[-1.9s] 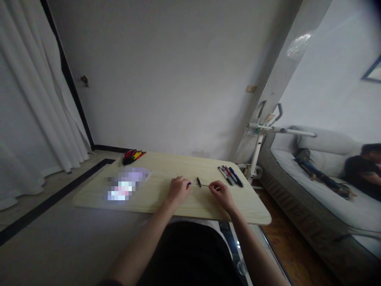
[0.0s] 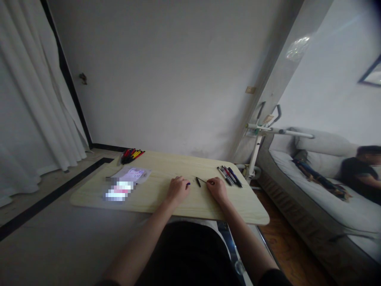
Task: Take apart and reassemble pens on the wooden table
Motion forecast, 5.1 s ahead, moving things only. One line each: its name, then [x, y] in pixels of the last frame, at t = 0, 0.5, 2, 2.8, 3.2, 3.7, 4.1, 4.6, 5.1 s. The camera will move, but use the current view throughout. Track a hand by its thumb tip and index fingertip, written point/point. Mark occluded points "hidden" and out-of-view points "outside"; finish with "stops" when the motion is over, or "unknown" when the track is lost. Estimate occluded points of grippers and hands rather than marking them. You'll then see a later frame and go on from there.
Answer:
right hand: [209, 183]/[207, 182] [210, 183]/[208, 182] [197, 180]/[195, 182] [196, 181]/[195, 182] [195, 181]/[195, 182] [197, 180]/[195, 181] [197, 184]/[195, 184] [196, 186]/[194, 185] [195, 186]/[193, 185]

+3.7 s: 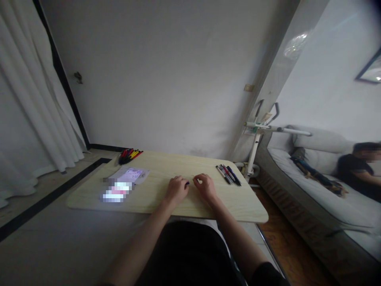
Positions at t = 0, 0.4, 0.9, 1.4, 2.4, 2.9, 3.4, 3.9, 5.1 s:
right hand: [196, 180]/[194, 180] [196, 183]/[194, 183] [195, 185]/[193, 185] [194, 185]/[192, 185] [193, 185]/[192, 184] [204, 179]/[202, 177] [207, 180]/[205, 177] [213, 183]/[212, 181] [210, 183]/[208, 184]

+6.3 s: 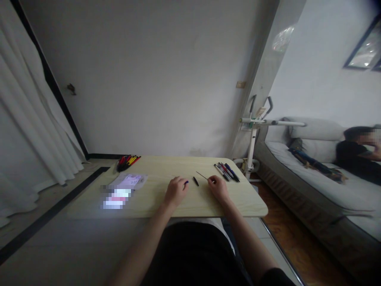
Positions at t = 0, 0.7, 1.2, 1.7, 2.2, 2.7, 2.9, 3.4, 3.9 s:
thin pen ink refill: [204, 177] [200, 179] [197, 182] [197, 183] [196, 184] [196, 185] [194, 184] stops
right hand: [210, 180]/[208, 181] [207, 182]/[206, 183] [205, 184]/[203, 186] [205, 185]/[203, 186] [204, 185]/[202, 186] [203, 186]/[201, 186] [202, 186]/[199, 186] [199, 186]/[196, 186] [198, 186]/[196, 184]

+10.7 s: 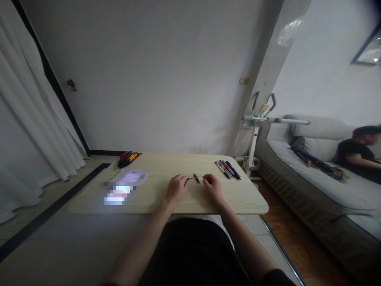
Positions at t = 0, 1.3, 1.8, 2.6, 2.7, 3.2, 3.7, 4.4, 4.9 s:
purple pen barrel: [186, 180] [181, 174] stops
thin pen ink refill: [190, 179] [181, 170] [185, 170] [187, 172] [187, 172] [187, 173] [188, 170] [184, 168] [183, 169]
right hand: [206, 180]/[203, 179] [199, 182]/[200, 182] [198, 182]/[200, 181] [198, 173]/[196, 173] [195, 172]/[193, 172] [189, 171]/[188, 172] [188, 171]/[187, 174] [185, 169]/[184, 173] [191, 169]/[190, 170]

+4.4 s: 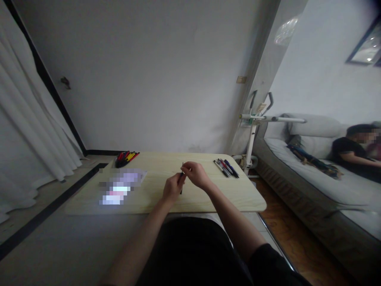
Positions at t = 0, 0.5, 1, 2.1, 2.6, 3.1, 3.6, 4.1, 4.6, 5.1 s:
thin pen ink refill: [183, 167] [182, 168] [185, 170] [189, 177] [190, 177] [190, 177] [190, 177] [190, 177] [189, 179] hidden
right hand: [183, 169]/[183, 172] [190, 168]/[188, 169] [196, 179]/[198, 177] [205, 172]/[203, 172] [206, 171]/[203, 173] [206, 171]/[203, 173] [205, 171]/[202, 174] [204, 172]/[202, 174] [201, 174]/[198, 176] [198, 176]/[197, 178]

